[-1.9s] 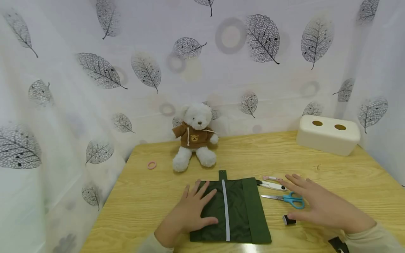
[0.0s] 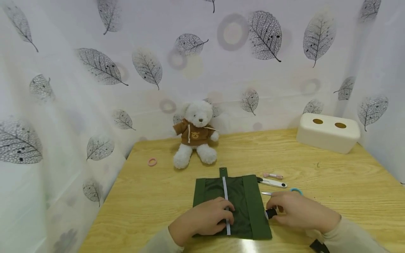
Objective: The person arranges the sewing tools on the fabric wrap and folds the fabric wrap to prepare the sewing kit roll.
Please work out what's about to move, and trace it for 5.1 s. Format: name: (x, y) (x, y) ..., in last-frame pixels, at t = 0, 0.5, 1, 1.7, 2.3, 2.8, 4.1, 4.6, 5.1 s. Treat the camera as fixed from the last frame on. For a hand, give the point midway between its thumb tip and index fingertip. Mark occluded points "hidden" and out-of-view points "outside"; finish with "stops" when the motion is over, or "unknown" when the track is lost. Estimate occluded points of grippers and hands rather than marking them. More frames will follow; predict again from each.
black thread spool: (271, 214) (249, 220) (240, 226) (235, 227) (235, 227) (235, 227) (233, 226) stops
right hand: (268, 216) (248, 223) (239, 230) (234, 232) stops

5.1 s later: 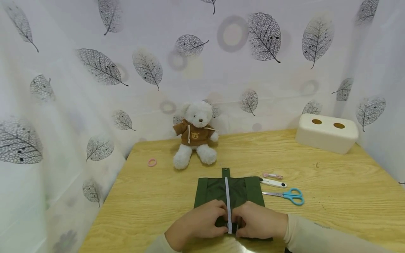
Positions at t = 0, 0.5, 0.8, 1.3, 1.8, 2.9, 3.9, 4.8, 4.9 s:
blue-handled scissors: (285, 195) (285, 195) (285, 195) (285, 195) hidden (285, 195) (259, 209) (237, 213) (236, 213)
left hand: (227, 228) (228, 228) (228, 228) (230, 226) (230, 227) (229, 214) (231, 215) stops
right hand: (233, 231) (231, 230) (230, 232) (231, 230) (255, 203) (295, 198) (269, 210) (249, 215) (247, 215)

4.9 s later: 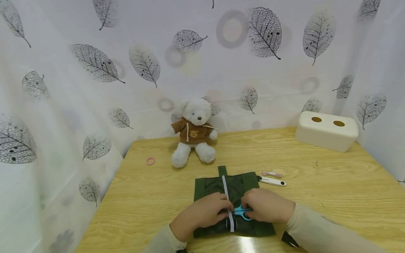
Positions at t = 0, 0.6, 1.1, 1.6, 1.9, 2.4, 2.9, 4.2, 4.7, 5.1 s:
white thread snips: (271, 181) (271, 181) (271, 181) (272, 180) (272, 181) (272, 179) (270, 175) (248, 195) (240, 198) (235, 198)
left hand: (232, 215) (231, 214) (229, 206) (226, 203) stops
right hand: (246, 215) (241, 216) (261, 190) (273, 184) (276, 187) (280, 183) (278, 181) (259, 197) (249, 199) (243, 200)

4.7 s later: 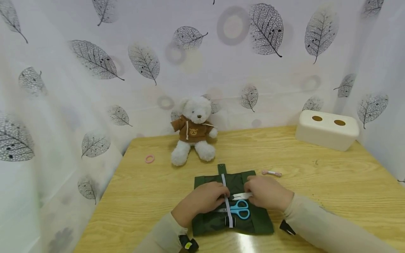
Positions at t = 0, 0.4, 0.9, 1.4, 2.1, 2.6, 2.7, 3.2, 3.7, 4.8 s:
pink embroidery thread skein: (272, 173) (272, 173) (272, 173) (272, 173) (272, 172) (263, 175) (257, 177) (242, 187) (235, 188) (230, 187)
left hand: (227, 200) (228, 200) (229, 200) (227, 195) (225, 192) stops
right hand: (249, 198) (243, 199) (239, 201) (252, 186) (274, 177) (264, 179) (259, 180) (243, 189) (236, 189) (235, 189)

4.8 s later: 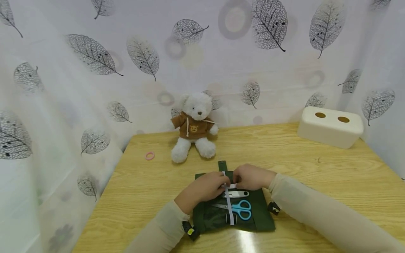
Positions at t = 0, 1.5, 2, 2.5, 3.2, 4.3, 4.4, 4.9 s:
green fabric wrap: (233, 200) (229, 197) (228, 190) (229, 189) (228, 186) (234, 188) (234, 190) (234, 193)
left hand: (228, 189) (228, 221) (226, 198) (224, 185) (228, 193) (231, 184) (231, 185) (229, 191)
right hand: (236, 187) (248, 225) (243, 199) (241, 185) (236, 198) (239, 186) (238, 186) (235, 180)

